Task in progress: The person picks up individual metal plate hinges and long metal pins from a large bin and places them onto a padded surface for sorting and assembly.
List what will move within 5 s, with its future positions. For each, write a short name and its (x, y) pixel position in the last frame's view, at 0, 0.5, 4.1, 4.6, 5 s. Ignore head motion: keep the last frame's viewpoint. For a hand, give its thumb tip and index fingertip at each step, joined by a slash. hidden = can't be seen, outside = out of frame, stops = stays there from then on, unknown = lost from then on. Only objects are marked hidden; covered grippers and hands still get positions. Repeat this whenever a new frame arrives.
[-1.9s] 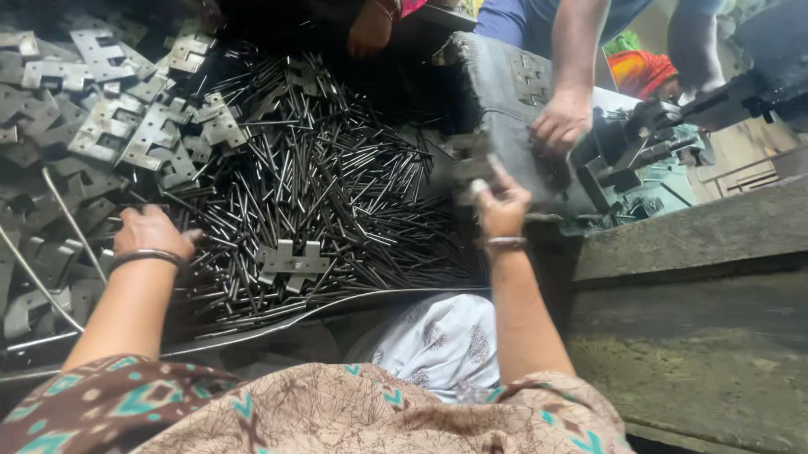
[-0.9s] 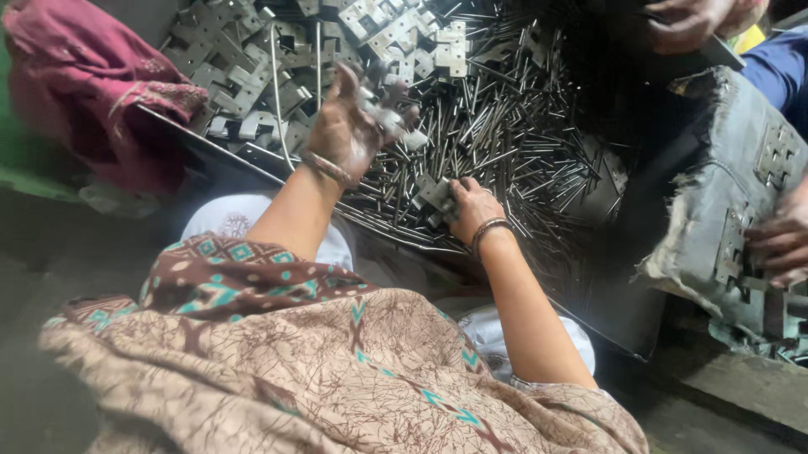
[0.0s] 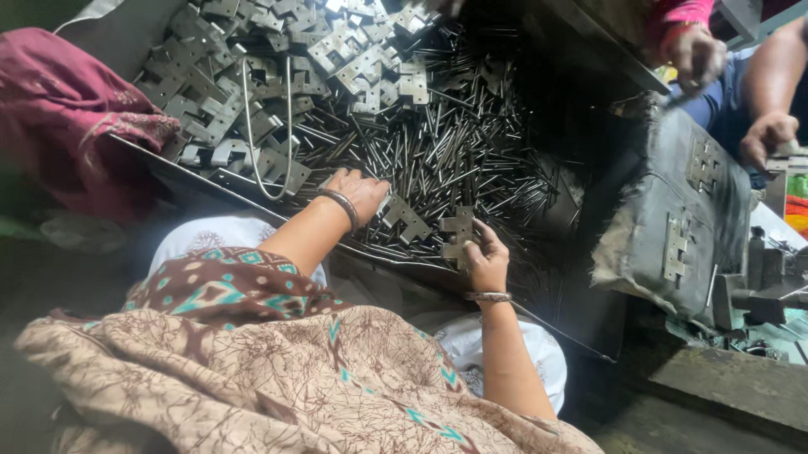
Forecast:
notched steel hinge leaf: (458, 236) (461, 208) outside stops
notched steel hinge leaf: (386, 215) (391, 227) (638, 258) stops
left hand: (370, 201)/(378, 193) (377, 182)/(409, 187) unknown
right hand: (468, 243)/(469, 220) (452, 234)/(461, 199) (468, 289)/(470, 287) (471, 304)/(473, 297) (476, 300)/(480, 291)

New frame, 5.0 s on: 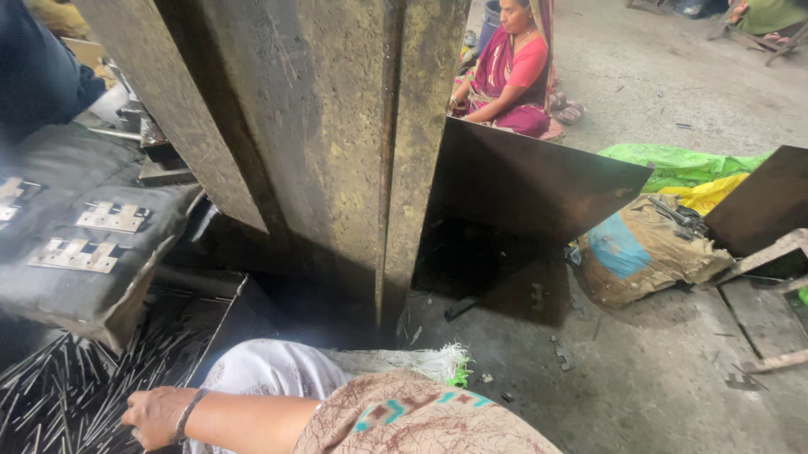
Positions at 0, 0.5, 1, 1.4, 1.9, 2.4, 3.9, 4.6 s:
notched steel hinge leaf: hidden hidden outside outside outside outside outside (26, 118)
notched steel hinge leaf: hidden hidden outside outside outside outside outside (32, 113)
right hand: (123, 442)/(117, 428) (114, 352)/(117, 342) (42, 383)/(32, 376) (42, 384)/(26, 377) outside outside outside (93, 151)/(41, 106)

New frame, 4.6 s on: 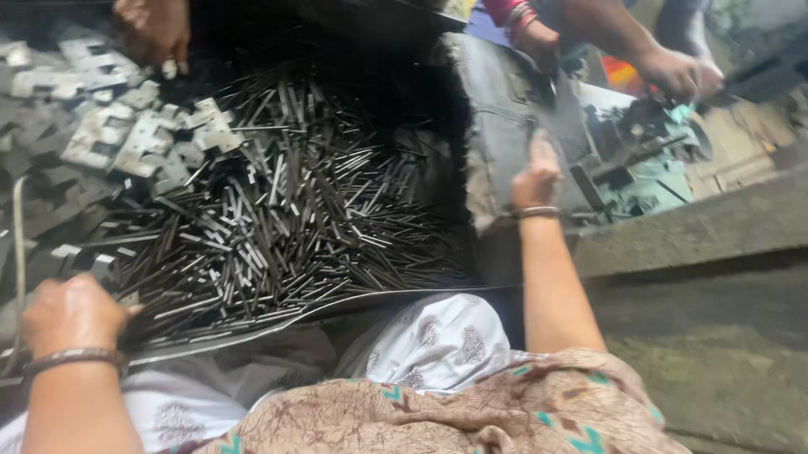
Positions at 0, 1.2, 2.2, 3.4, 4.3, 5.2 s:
notched steel hinge leaf: (535, 136) (493, 173) (493, 173) (493, 173) hidden hidden
notched steel hinge leaf: (542, 136) (498, 169) (498, 169) (498, 169) hidden hidden
notched steel hinge leaf: (216, 125) (198, 144) (295, 276) (211, 292) (515, 140) (475, 187)
notched steel hinge leaf: (86, 265) hidden (151, 309) (179, 338) (521, 140) (481, 183)
left hand: (141, 312)/(84, 305) (199, 290)/(192, 286) (167, 307)/(170, 303) (160, 275)/(211, 263) (144, 295)/(98, 277) (152, 288)/(134, 261)
right hand: (532, 170)/(540, 132) (215, 168)/(205, 153) (319, 267)/(314, 261) (263, 299)/(250, 270) (521, 172)/(526, 140) (276, 219)/(257, 198)

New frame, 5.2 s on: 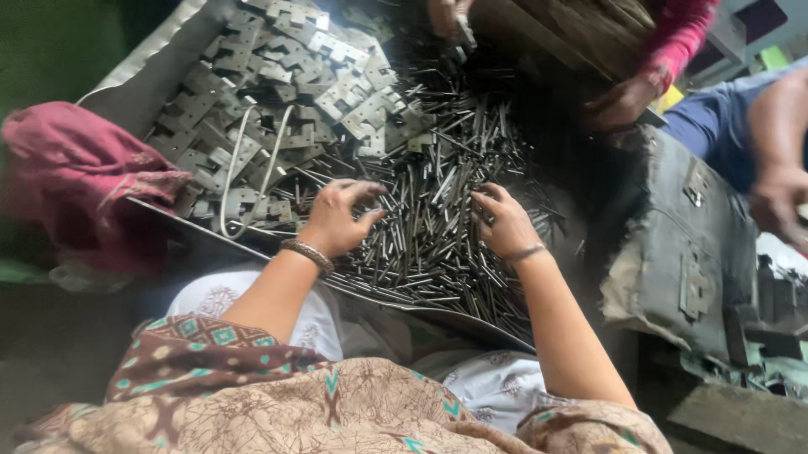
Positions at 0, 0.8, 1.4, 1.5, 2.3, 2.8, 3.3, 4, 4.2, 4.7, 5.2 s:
notched steel hinge leaf: (412, 124) (427, 135) (455, 261) (455, 268) (437, 264) (662, 261) (742, 290) hidden hidden hidden hidden
notched steel hinge leaf: hidden (338, 246) (400, 234) (393, 215) (429, 252) (683, 266) (755, 295) hidden hidden hidden hidden
left hand: (380, 217)/(379, 192) (383, 255)/(383, 251) (397, 235)/(405, 229) (406, 221)/(413, 217) (431, 212)/(443, 233) (414, 241)/(410, 211) (434, 257)/(432, 240) (394, 236)/(387, 219) (375, 221)/(385, 207) (375, 220)/(389, 209) (379, 223)/(394, 211)
right hand: (476, 215)/(473, 192) (426, 147)/(431, 110) (468, 255)/(467, 244) (474, 268)/(474, 255) (449, 278)/(444, 243) (652, 287)/(678, 269) (663, 306)/(679, 288) (468, 319)/(470, 309) (468, 322)/(469, 312) (467, 332)/(465, 316) (472, 326)/(469, 315)

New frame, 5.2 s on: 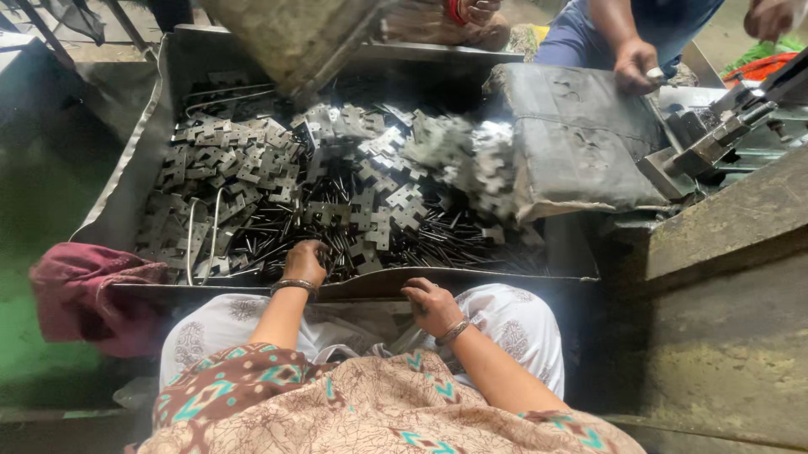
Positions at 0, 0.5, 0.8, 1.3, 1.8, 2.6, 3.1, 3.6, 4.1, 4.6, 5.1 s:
left hand: (317, 263)/(325, 248) (316, 266)/(328, 251) (317, 263)/(327, 248) (350, 251)/(341, 231) (354, 273)/(344, 244) (360, 275)/(347, 243) (364, 281)/(356, 247) (365, 287)/(365, 250) stops
right hand: (412, 298)/(403, 290) (412, 299)/(403, 290) (411, 299)/(403, 289) (414, 293)/(407, 282) (384, 290)/(371, 271) (384, 292)/(375, 270) (384, 295)/(375, 268) (383, 288)/(375, 267) (384, 290)/(373, 273) (383, 288)/(375, 273) (386, 294)/(374, 270)

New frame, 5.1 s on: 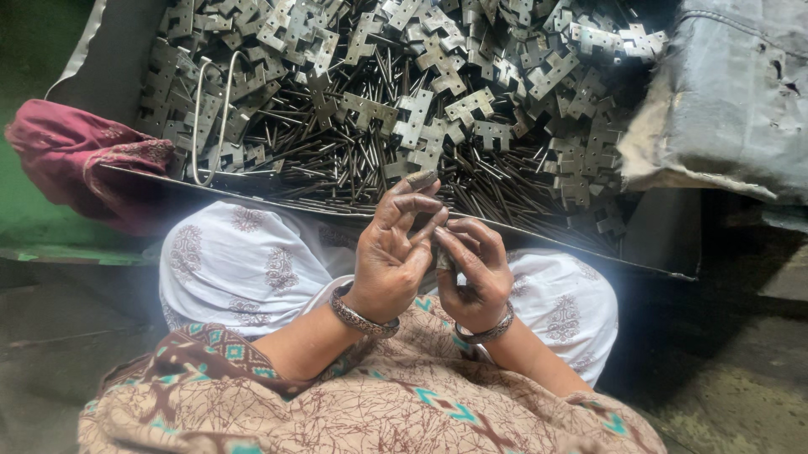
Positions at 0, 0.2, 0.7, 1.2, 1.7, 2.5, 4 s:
left hand: (424, 245)/(434, 205) (425, 245)/(434, 206) (425, 246)/(430, 203) (421, 235)/(414, 193) (419, 235)/(414, 199) stops

